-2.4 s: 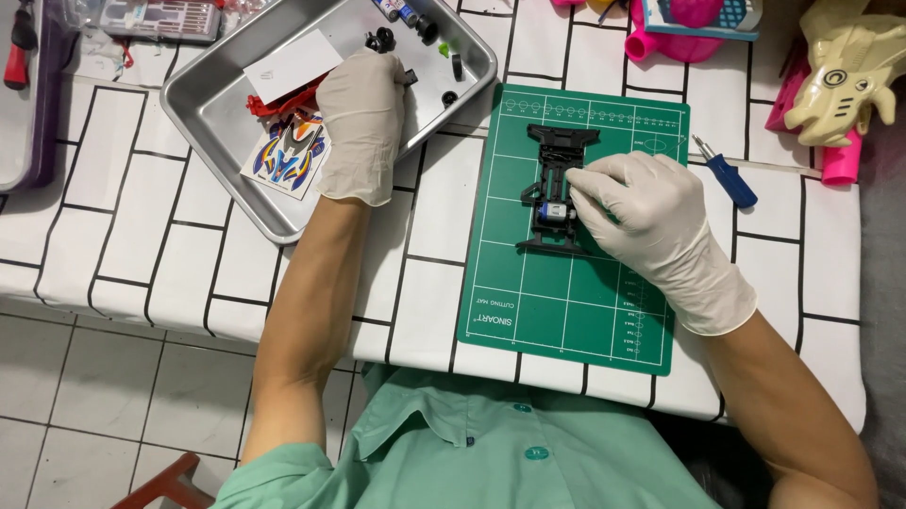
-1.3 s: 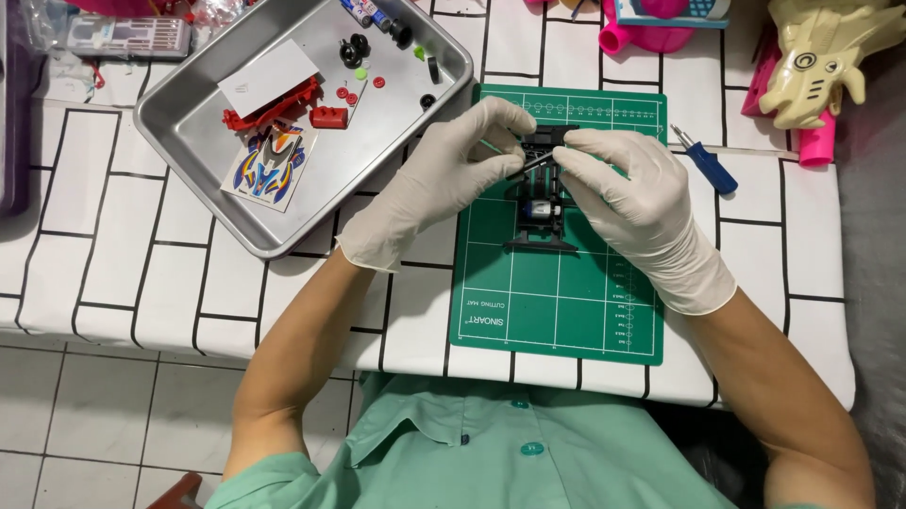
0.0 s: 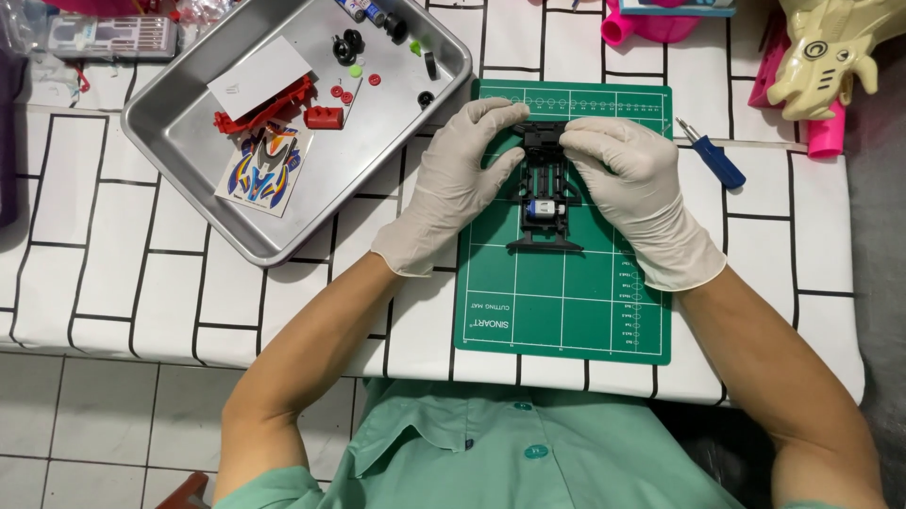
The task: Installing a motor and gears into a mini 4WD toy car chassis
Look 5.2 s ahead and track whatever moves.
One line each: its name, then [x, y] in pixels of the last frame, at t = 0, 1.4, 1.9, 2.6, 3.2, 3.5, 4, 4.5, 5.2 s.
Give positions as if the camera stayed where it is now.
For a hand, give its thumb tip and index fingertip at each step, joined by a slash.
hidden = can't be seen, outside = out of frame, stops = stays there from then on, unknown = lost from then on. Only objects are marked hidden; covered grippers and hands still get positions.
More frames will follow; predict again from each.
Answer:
left hand: [520, 150]/[529, 106] [526, 149]/[533, 131] [529, 150]/[532, 127] [527, 151]/[534, 129] [529, 149]/[534, 137] [528, 151]/[533, 139] [529, 166]/[532, 141] [511, 148]/[521, 143] [523, 152]/[519, 111]
right hand: [564, 136]/[557, 139] [568, 141]/[555, 140] [572, 143]/[561, 140] [572, 140]/[561, 140] [572, 140]/[560, 140] [573, 141]/[559, 140] [575, 143]/[558, 141] [592, 157]/[557, 142] [587, 155]/[562, 127]

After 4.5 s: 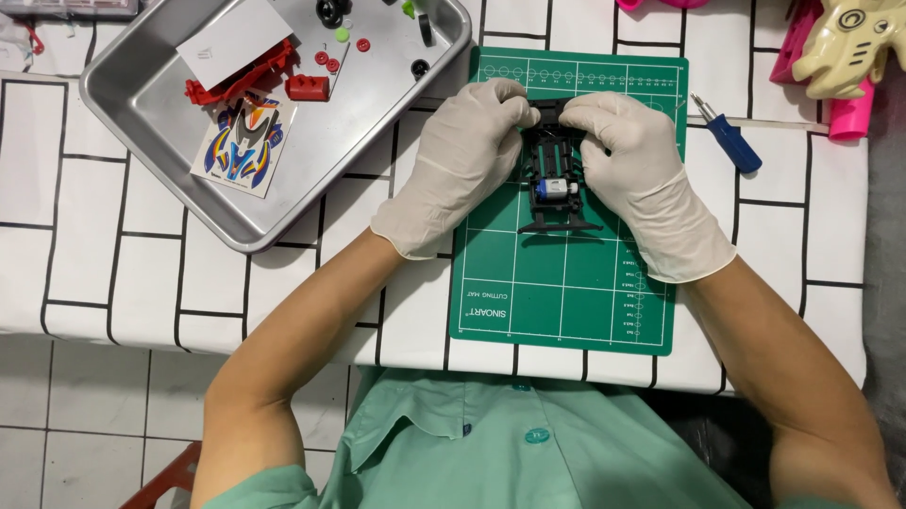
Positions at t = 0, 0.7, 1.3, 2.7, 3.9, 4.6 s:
left hand: [513, 124]/[524, 119] [526, 129]/[523, 83] [531, 127]/[534, 94] [536, 127]/[540, 108] [531, 127]/[537, 105] [531, 128]/[535, 99]
right hand: [600, 136]/[563, 118] [596, 133]/[570, 103] [602, 137]/[567, 112] [562, 128]/[561, 108] [573, 131]/[563, 108] [714, 77]/[702, 54]

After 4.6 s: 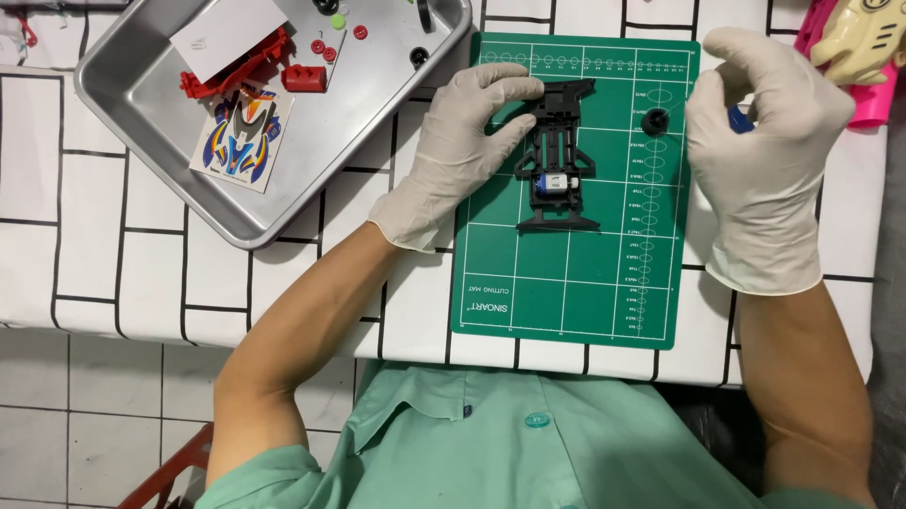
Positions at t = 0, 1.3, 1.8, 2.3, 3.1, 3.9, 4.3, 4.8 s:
black toy car chassis with motor: [556, 154] [564, 153] [565, 153] [570, 145] [555, 138] [555, 139] [555, 141] [559, 132]
small black plastic gear cover: [558, 105] [562, 104] [563, 104] [574, 92] [557, 84] stops
black wheel with metal axle: [654, 123] [654, 121] [652, 121] [655, 131] [625, 152] stops
left hand: [534, 118]/[538, 88] [554, 138]/[524, 56] [555, 141]/[527, 65] [561, 140]/[540, 54] [540, 126]/[517, 48] [539, 120]/[523, 43] [539, 124]/[532, 51] [443, 23]/[416, 45]
right hand: [727, 65]/[714, 40] [660, 122]/[665, 100] [661, 122]/[657, 109] [674, 121]/[661, 114] [638, 154]/[636, 150] stops

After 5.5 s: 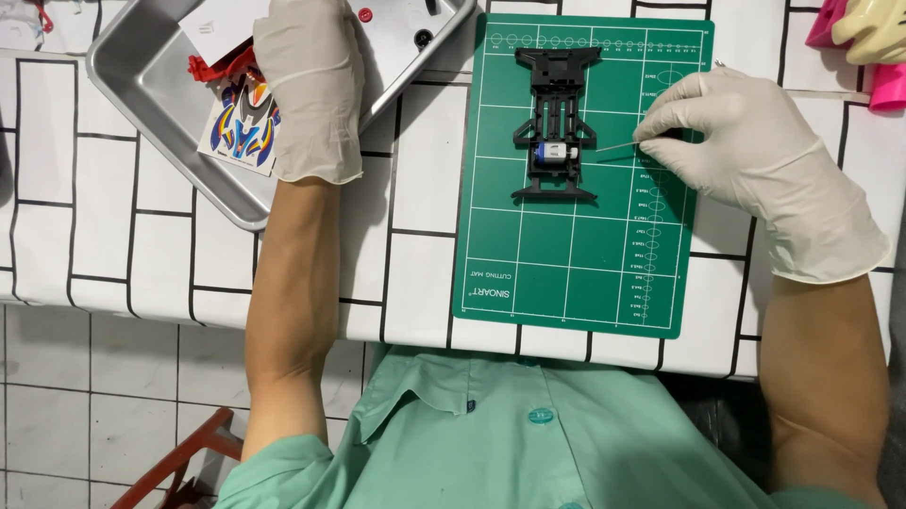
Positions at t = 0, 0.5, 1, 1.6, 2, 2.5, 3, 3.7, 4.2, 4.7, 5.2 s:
black wheel with metal axle: [627, 144] [627, 148] [623, 156] [619, 159] [613, 165] [612, 165] [610, 167] [607, 166] [607, 166] [601, 166] [594, 168]
left hand: [330, 25]/[335, 36] [348, 21]/[333, 43] [420, 24]/[425, 16] [562, 151]/[578, 128] [573, 155]/[538, 163] [539, 134]/[577, 145] [550, 145]/[584, 145] [567, 144]/[556, 165] [567, 144]/[558, 162] [563, 195]/[581, 124] [554, 186]/[546, 70]
right hand: [648, 143]/[643, 139] [651, 144]/[642, 144] [646, 152]/[637, 153] [640, 157]/[632, 155] [635, 160]/[630, 160] [632, 163]/[628, 161] [628, 165]/[624, 161] [626, 165]/[620, 163] [625, 163]/[620, 161] [623, 162]/[617, 160] [614, 166]/[609, 162]

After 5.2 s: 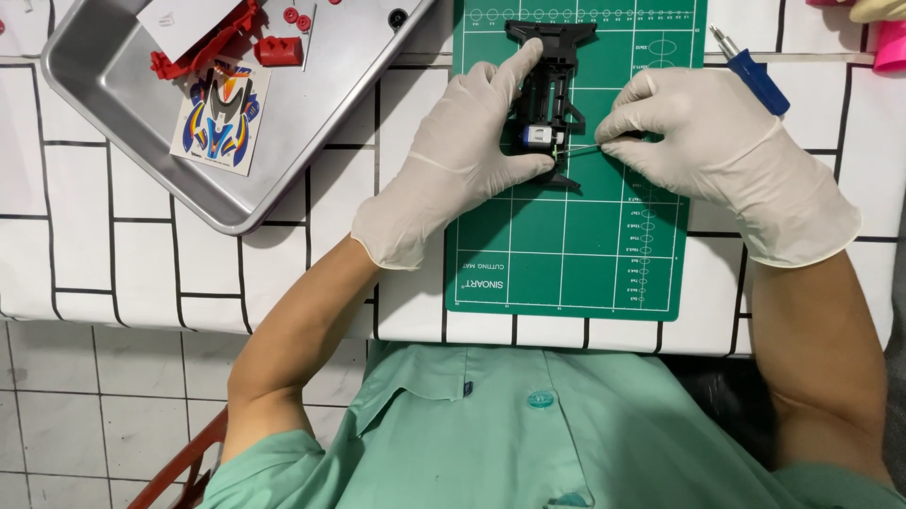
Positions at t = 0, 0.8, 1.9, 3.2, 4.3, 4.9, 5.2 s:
black toy car chassis with motor: [546, 107] [536, 74] [528, 64] [523, 63] stops
small black plastic gear cover: [555, 51] [537, 13] [530, 6] stops
black wheel with metal axle: [589, 147] [578, 133] [556, 126] [549, 127] stops
left hand: [548, 169]/[534, 45] [549, 135]/[524, 55] [537, 124]/[503, 28] [538, 124]/[519, 41] [543, 126]/[523, 52] stops
right hand: [610, 144]/[604, 140] [601, 126]/[596, 125] [584, 126]/[571, 122] [568, 131]/[548, 121] [572, 126]/[550, 126] [572, 119]/[552, 124] [565, 126]/[548, 127]

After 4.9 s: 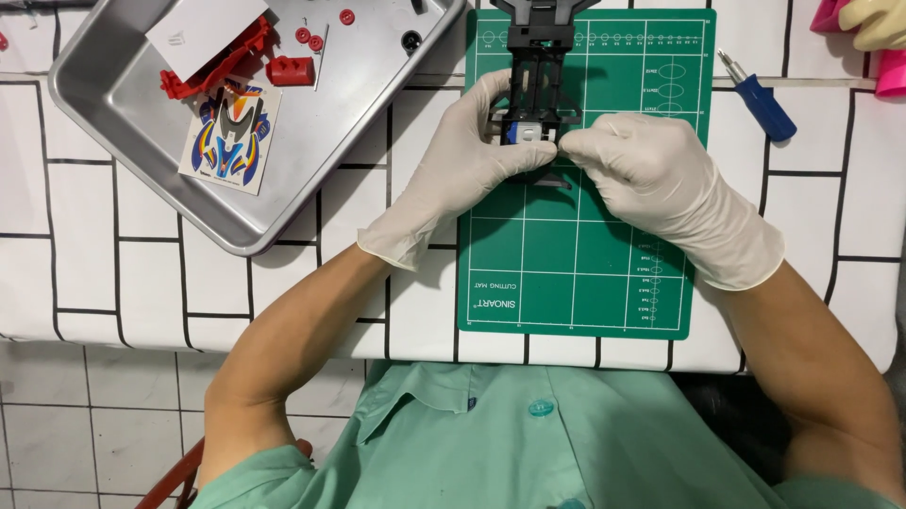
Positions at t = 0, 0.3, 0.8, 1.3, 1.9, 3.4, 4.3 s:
right hand: [584, 142]/[565, 147] [578, 148]/[561, 150] [580, 148]/[570, 147] [580, 150]/[574, 172] [580, 150]/[576, 174] [583, 147]/[589, 165] [575, 151]/[580, 175]

